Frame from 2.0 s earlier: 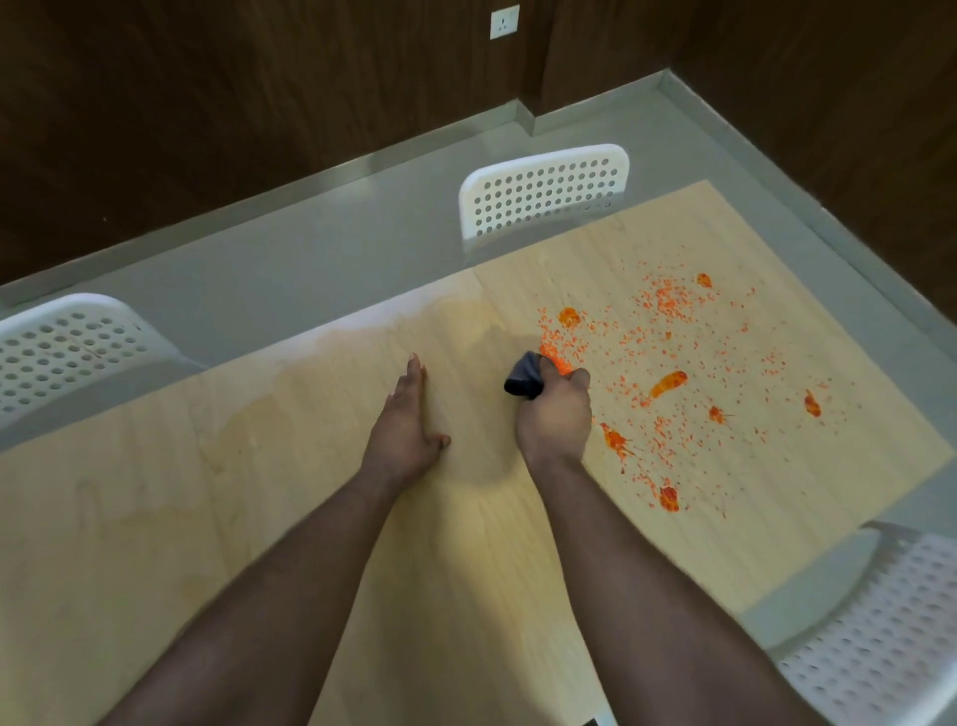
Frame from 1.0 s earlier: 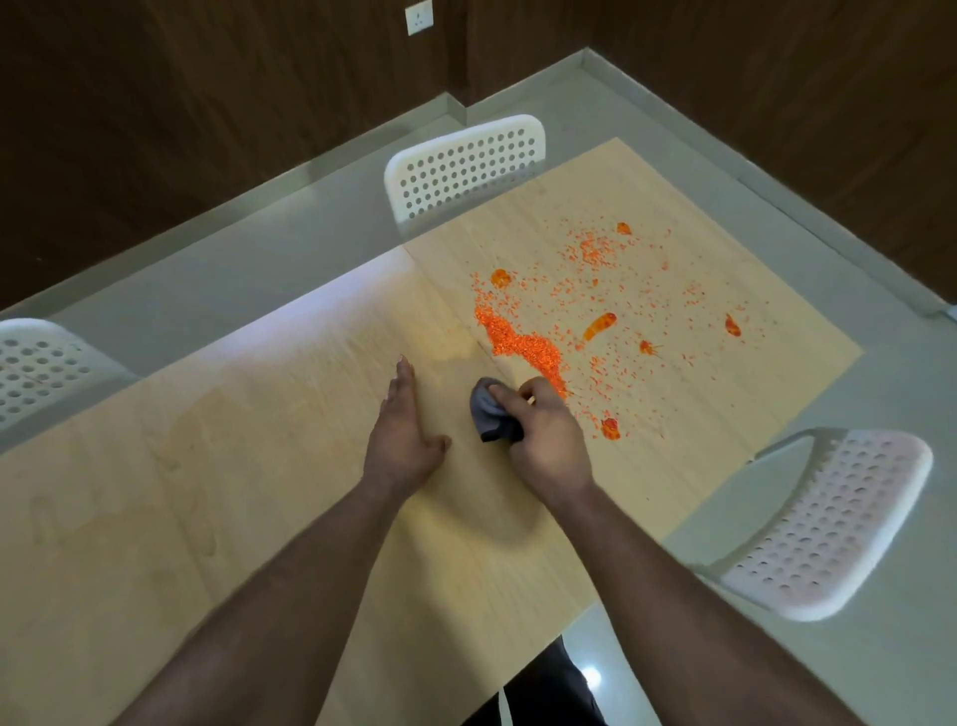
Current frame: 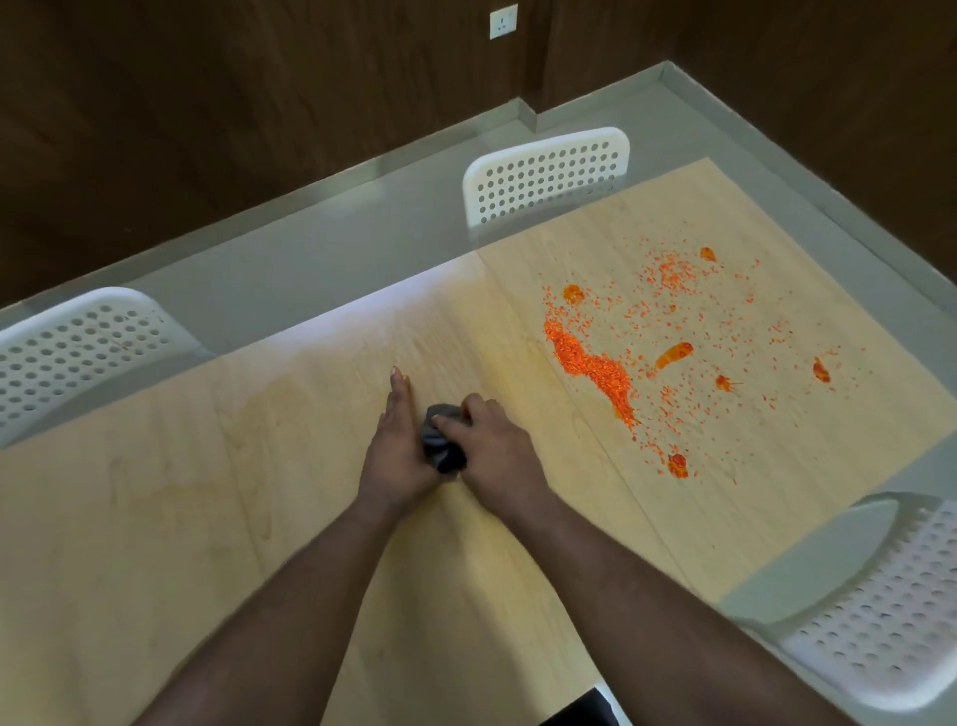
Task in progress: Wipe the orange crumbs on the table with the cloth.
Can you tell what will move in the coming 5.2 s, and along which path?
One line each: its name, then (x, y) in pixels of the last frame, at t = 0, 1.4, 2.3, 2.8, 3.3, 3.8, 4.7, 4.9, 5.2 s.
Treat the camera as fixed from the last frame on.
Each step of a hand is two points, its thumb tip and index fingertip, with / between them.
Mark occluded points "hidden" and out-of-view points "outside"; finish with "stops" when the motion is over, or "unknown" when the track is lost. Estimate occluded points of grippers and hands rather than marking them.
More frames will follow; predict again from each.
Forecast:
dark grey cloth: (444, 439) (634, 512) (648, 542) (683, 480) (626, 564) (731, 549) (784, 528) (773, 439) (785, 507)
orange crumbs: (606, 359) (606, 359) (606, 359) (610, 357) (608, 356) (608, 356) (608, 356) (645, 363) (738, 375)
left hand: (470, 464)/(396, 366) (601, 496)/(549, 403) (653, 553)/(579, 460) (649, 559)/(561, 500) (632, 580)/(525, 533) (654, 608)/(591, 566) (736, 554)/(665, 511) (738, 542)/(668, 510) (764, 542)/(671, 554)
right hand: (448, 464)/(437, 414) (642, 524)/(635, 492) (666, 569)/(641, 527) (714, 502)/(685, 455) (642, 574)/(613, 538) (765, 565)/(728, 524) (822, 544)/(782, 516) (800, 440)/(764, 421) (792, 503)/(775, 487)

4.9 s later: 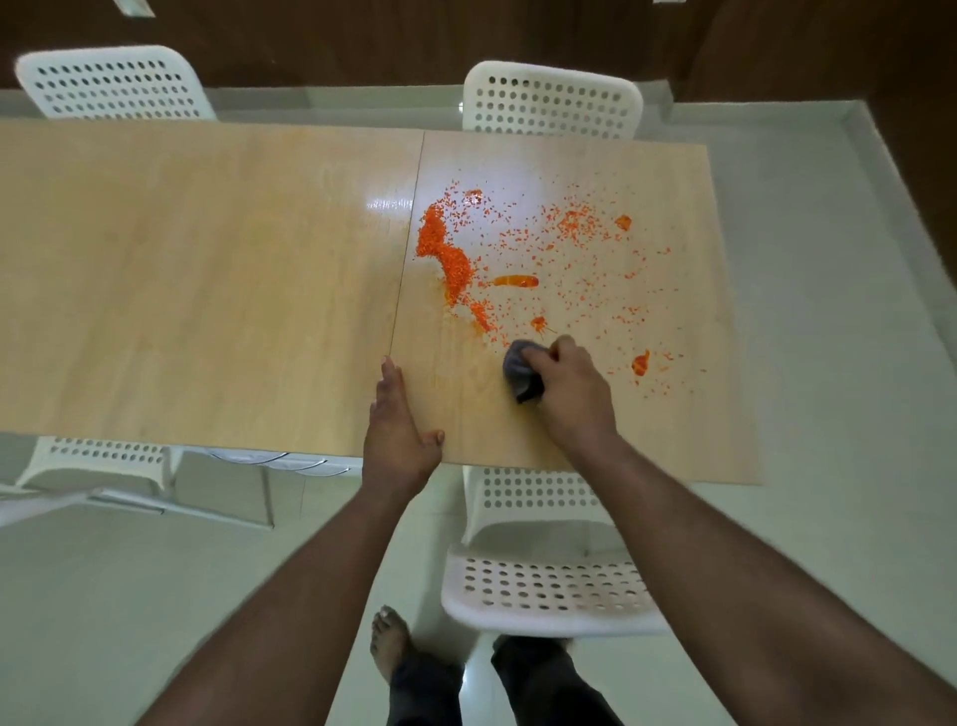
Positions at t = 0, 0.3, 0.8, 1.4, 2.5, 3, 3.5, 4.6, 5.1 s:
dark grey cloth: (522, 370) (460, 400) (483, 328) (561, 384) (654, 407) (663, 330) (725, 365) (655, 254) (653, 227)
orange crumbs: (476, 266) (474, 263) (463, 259) (476, 264) (476, 264) (511, 259) (573, 244) (554, 229) (551, 213)
left hand: (441, 434)/(384, 361) (450, 437)/(348, 379) (445, 443)/(360, 366) (498, 428)/(440, 361) (632, 438)/(543, 393) (662, 419)/(574, 390) (704, 389)/(624, 386) (710, 319)/(650, 338) (689, 262)/(656, 301)
right hand: (545, 383)/(525, 352) (469, 401)/(462, 379) (491, 325)/(488, 302) (576, 394)/(566, 365) (672, 419)/(645, 387) (692, 334)/(659, 315) (757, 358)/(719, 354) (676, 241)/(644, 244) (665, 212)/(642, 222)

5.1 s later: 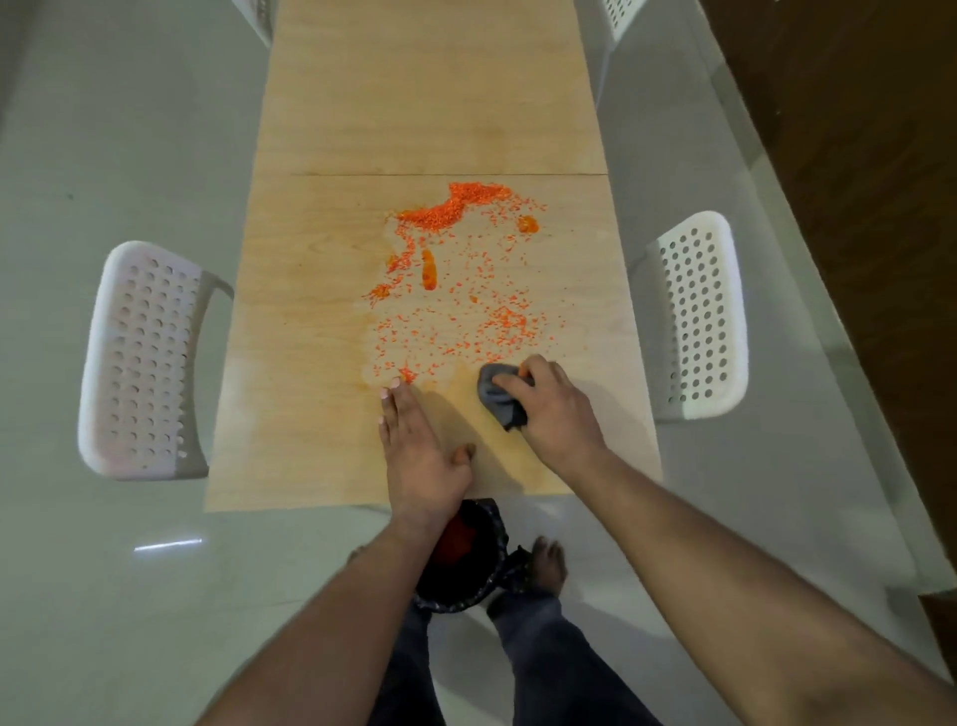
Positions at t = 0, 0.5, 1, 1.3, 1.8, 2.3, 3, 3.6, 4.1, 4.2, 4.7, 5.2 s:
dark grey cloth: (501, 394) (569, 457) (550, 362) (596, 377) (565, 274) (543, 244) (532, 216) (551, 192) (593, 253) (611, 266) (520, 308) (581, 275)
orange crumbs: (456, 247) (473, 248) (475, 247) (476, 238) (482, 223) (479, 214) (470, 218) stops
left hand: (467, 444)/(394, 387) (514, 436)/(421, 393) (529, 414)/(450, 370) (541, 371)/(455, 350) (554, 339)/(458, 314) (555, 314)/(458, 282) (553, 304)/(454, 265) (547, 309)/(449, 266) (546, 317)/(461, 278) (546, 323)/(462, 282) (506, 366)/(440, 313) (531, 318)/(447, 280)
right hand: (524, 408)/(505, 380) (604, 478)/(563, 447) (573, 376)/(547, 347) (622, 398)/(592, 368) (585, 276)/(555, 255) (564, 257)/(549, 221) (556, 225)/(532, 197) (578, 201)/(555, 177) (613, 258)/(589, 232) (634, 275)/(610, 243) (546, 324)/(522, 290) (604, 297)/(585, 253)

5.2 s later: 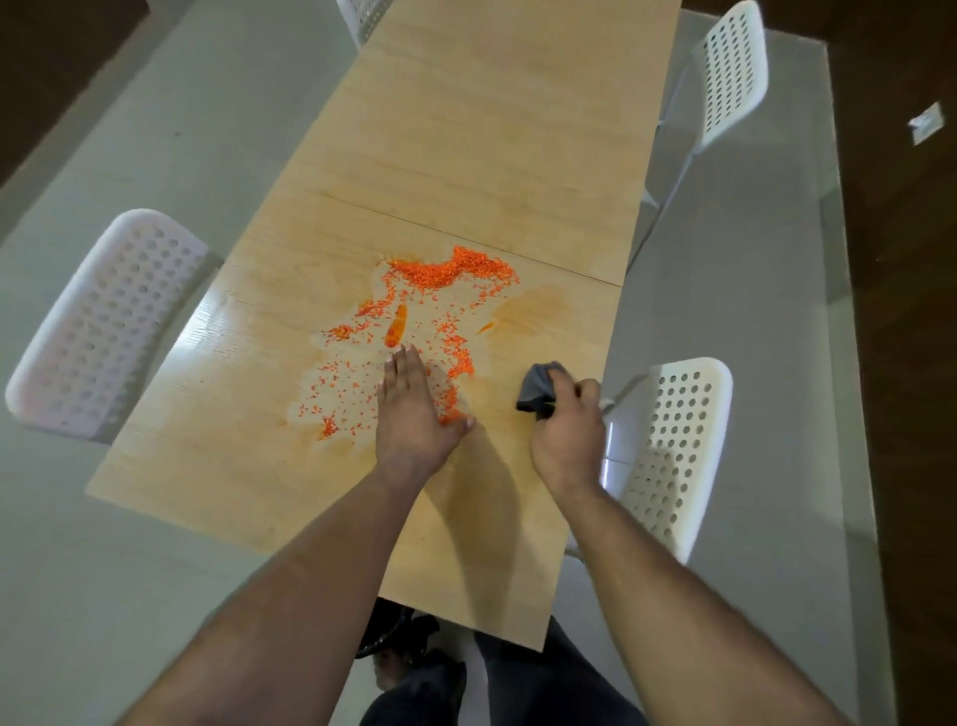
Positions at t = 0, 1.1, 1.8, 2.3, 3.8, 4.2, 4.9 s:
dark grey cloth: (538, 389) (534, 375) (529, 295) (478, 301) (462, 268) (466, 220) (409, 223)
orange crumbs: (441, 296) (441, 296) (442, 289) (439, 283) (423, 319) (423, 322) (415, 336)
left hand: (472, 414)/(400, 347) (469, 417)/(407, 345) (444, 355)/(380, 302) (446, 339)/(366, 288) (391, 335)/(390, 318) (378, 327)/(344, 300) (372, 317)/(318, 305)
right hand: (554, 421)/(550, 368) (554, 405)/(552, 354) (544, 319)/(544, 279) (498, 313)/(479, 282) (491, 272)/(457, 250) (488, 221)/(466, 206) (436, 226)/(403, 209)

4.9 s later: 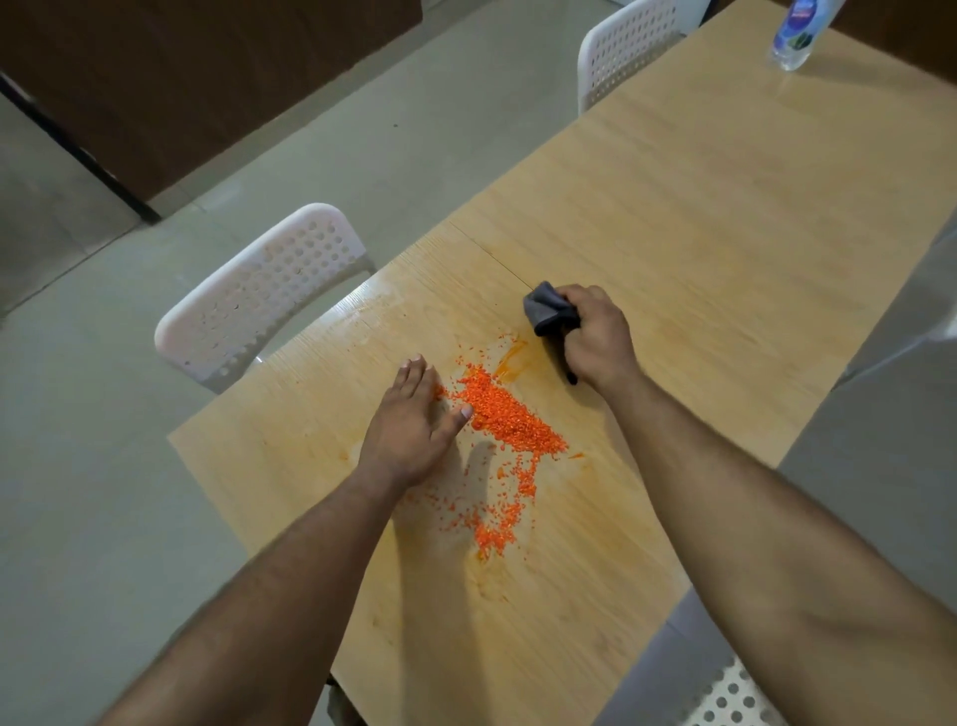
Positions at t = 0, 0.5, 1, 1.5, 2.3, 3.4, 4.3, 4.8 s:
dark grey cloth: (550, 314) (477, 367) (437, 346) (521, 370) (562, 413) (504, 502) (443, 516) (524, 483)
orange crumbs: (505, 422) (508, 429) (500, 428) (496, 439) (483, 473) (460, 478) (444, 470) (445, 473)
left hand: (469, 402)/(427, 359) (442, 397)/(405, 357) (442, 409)/(398, 363) (471, 500)/(403, 408) (454, 580)/(405, 419) (443, 592)/(380, 432) (413, 557)/(374, 431) (410, 563)/(352, 418)
right hand: (577, 328)/(551, 298) (500, 370)/(470, 352) (461, 343)/(430, 324) (532, 371)/(515, 354) (578, 415)/(555, 392) (512, 527)/(517, 480) (436, 551)/(466, 503) (530, 512)/(548, 471)

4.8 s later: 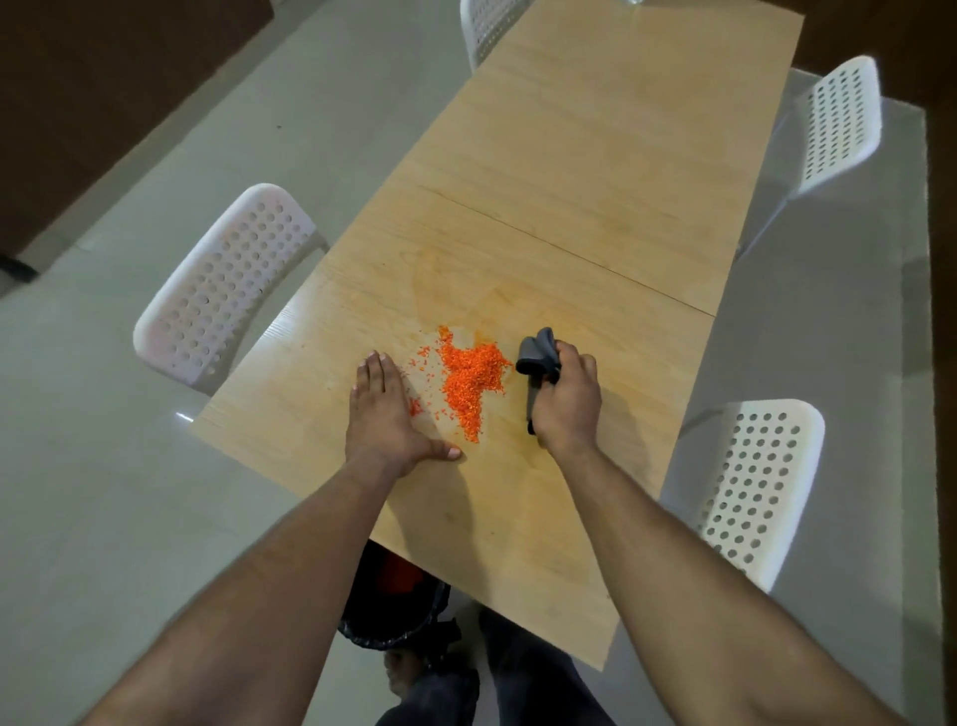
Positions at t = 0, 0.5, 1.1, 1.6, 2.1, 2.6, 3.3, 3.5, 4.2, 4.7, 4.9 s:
dark grey cloth: (538, 361) (490, 347) (431, 351) (395, 355) (383, 245) (333, 345) (370, 371) (395, 328) (368, 371) (393, 411) (431, 352)
orange crumbs: (470, 376) (455, 381) (450, 399) (453, 395) (446, 391) (446, 391) (447, 395) (447, 395) (449, 405) stops
left hand: (467, 451)/(373, 352) (467, 445)/(366, 357) (466, 442)/(353, 361) (430, 436)/(311, 366) (423, 433)/(306, 366) (419, 429)/(283, 396) (418, 434)/(305, 407) (414, 435)/(324, 405) (426, 465)/(318, 437) (430, 480)/(338, 441) (435, 480)/(354, 425)
right hand: (551, 380)/(554, 345) (510, 354)/(485, 331) (458, 345)/(423, 337) (422, 343)/(383, 345) (392, 238)/(374, 232) (344, 330)/(317, 339) (389, 345)/(361, 367) (401, 325)/(390, 323) (384, 361)/(360, 364) (415, 398)/(384, 409) (447, 342)/(424, 347)

